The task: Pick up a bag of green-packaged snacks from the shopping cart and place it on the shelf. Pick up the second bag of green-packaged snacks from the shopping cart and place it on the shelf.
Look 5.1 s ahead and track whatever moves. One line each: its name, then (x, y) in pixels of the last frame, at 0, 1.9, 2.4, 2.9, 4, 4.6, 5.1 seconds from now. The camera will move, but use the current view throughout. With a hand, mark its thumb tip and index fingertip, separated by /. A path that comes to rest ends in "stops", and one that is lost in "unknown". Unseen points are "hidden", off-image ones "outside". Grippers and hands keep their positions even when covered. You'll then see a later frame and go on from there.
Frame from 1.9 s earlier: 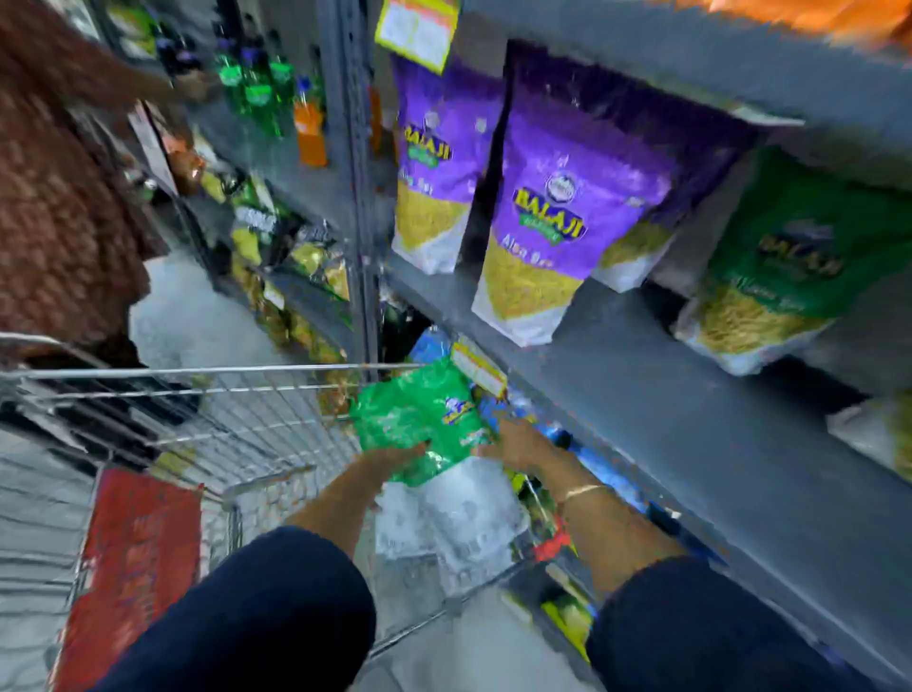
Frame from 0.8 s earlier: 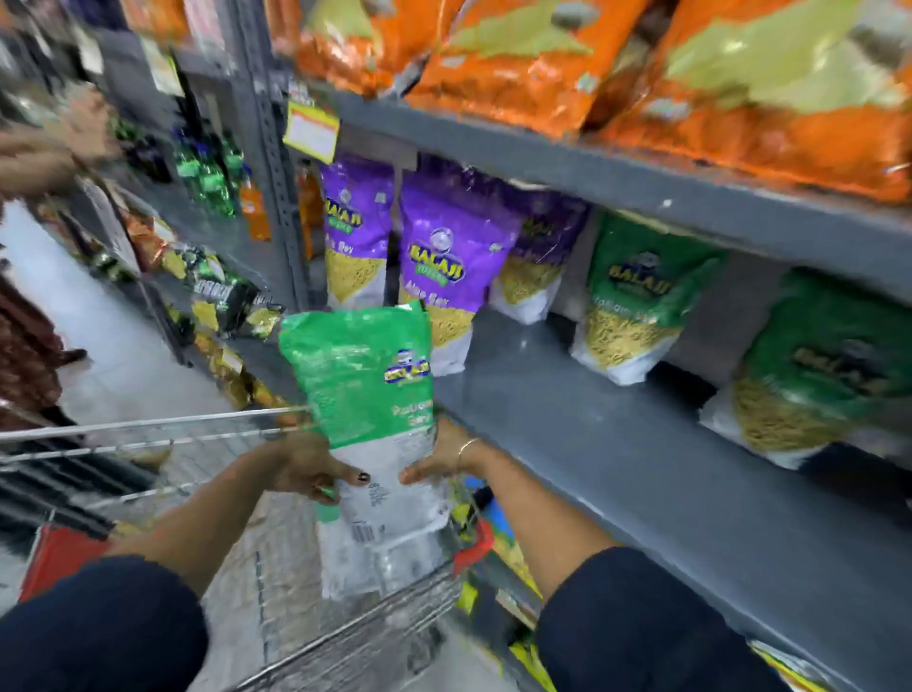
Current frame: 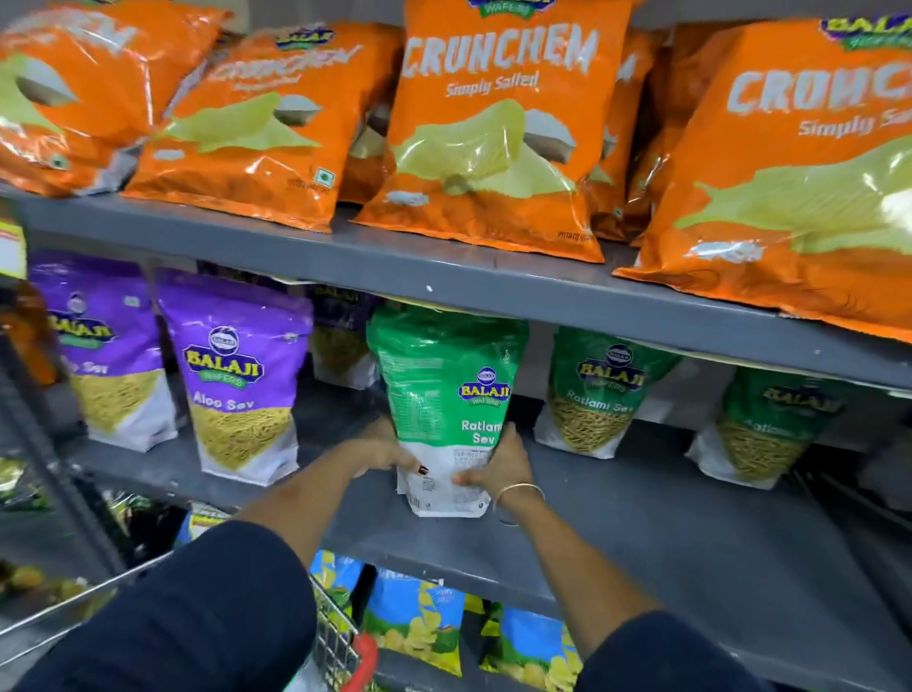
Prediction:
green Ratlami Sev snack bag: (447, 411) (471, 422) stops
green Ratlami Sev snack bag: outside outside outside (142, 660) (523, 515) (659, 471) (661, 480)
left hand: (418, 473)/(422, 442) (295, 468)/(278, 476) unknown
right hand: (446, 489)/(487, 441) (369, 543)/(395, 560) unknown

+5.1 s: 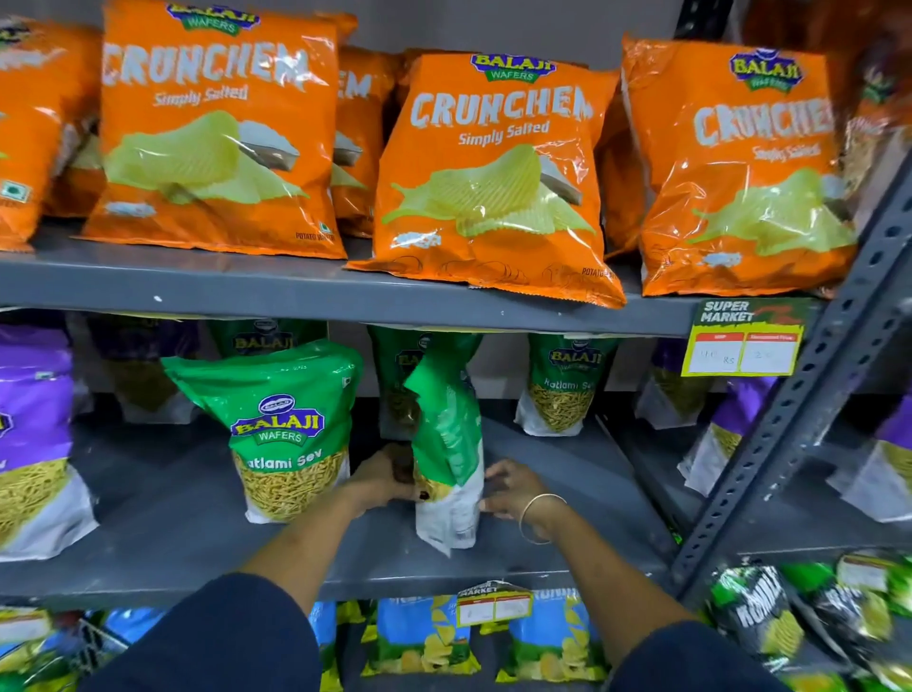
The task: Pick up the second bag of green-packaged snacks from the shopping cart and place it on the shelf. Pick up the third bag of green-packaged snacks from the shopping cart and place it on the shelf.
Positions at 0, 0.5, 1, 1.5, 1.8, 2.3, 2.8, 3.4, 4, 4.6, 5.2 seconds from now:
green Ratlami Sev snack bag: (447, 442) (462, 433) (469, 429) stops
green Ratlami Sev snack bag: outside outside outside outside outside outside outside (279, 500) (598, 450) (601, 433) (601, 431)
left hand: (424, 499)/(414, 459) (426, 491)/(419, 444) (446, 491)/(417, 454) (227, 566)/(233, 573) outside outside outside (283, 608)/(246, 542) (584, 509)/(549, 450) (575, 485)/(563, 442) (585, 473)/(558, 440)
right hand: (482, 508)/(485, 480) (494, 495)/(499, 467) (481, 490)/(490, 467) (302, 573)/(315, 574) outside outside outside (323, 596)/(343, 498) (595, 527)/(613, 467) (620, 485)/(635, 473) (600, 499)/(630, 468)

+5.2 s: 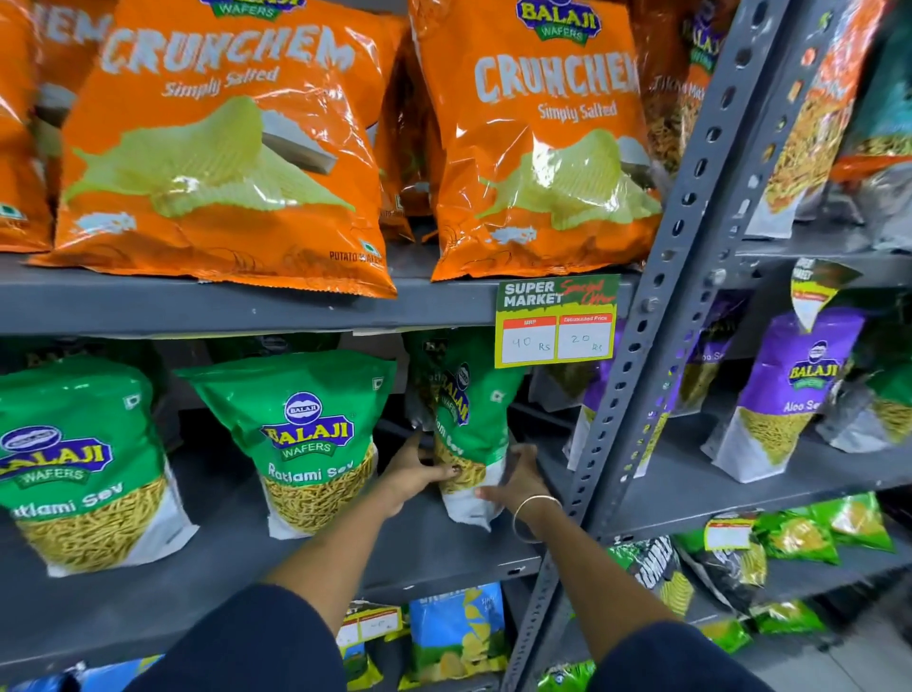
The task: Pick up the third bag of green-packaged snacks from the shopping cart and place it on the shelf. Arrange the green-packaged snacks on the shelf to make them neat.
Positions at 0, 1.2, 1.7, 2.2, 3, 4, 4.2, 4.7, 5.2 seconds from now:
green Ratlami Sev snack bag: (77, 468) (77, 468) (73, 473) outside outside outside stops
green Ratlami Sev snack bag: (306, 442) (306, 442) (306, 442) (306, 442) (306, 442) (306, 442) (305, 440) (196, 485) (199, 484)
green Ratlami Sev snack bag: (467, 425) (482, 414) stops
left hand: (454, 471)/(432, 437) (414, 526)/(413, 541) (57, 555)/(29, 534) outside outside (176, 586)/(157, 546) (293, 521)/(254, 465) (222, 564)/(187, 503) (236, 563)/(198, 505)
right hand: (473, 496)/(506, 458) (459, 554)/(475, 564) (145, 540)/(210, 473) outside/(31, 500) outside/(76, 383) (355, 534)/(394, 512) (342, 504)/(380, 465) (219, 432)/(301, 375) (173, 379)/(219, 361)

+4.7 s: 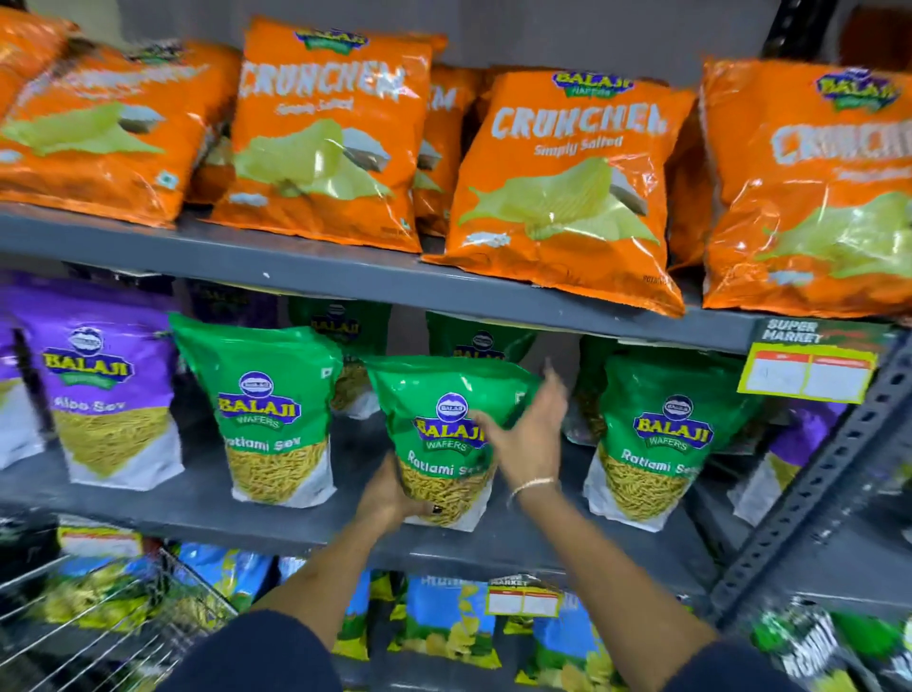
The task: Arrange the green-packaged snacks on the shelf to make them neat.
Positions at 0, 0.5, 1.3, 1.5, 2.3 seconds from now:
green Ratlami Sev snack bag: (663, 438) (663, 438) (651, 432) (654, 442) (659, 463)
left hand: (433, 510)/(405, 455) (445, 512)/(414, 459) (618, 500)/(589, 462) (625, 514)/(589, 474) (635, 535)/(594, 489)
right hand: (470, 402)/(529, 370) (449, 355)/(471, 347) (637, 487)/(652, 464) (640, 499)/(657, 478) (669, 377)/(676, 362)

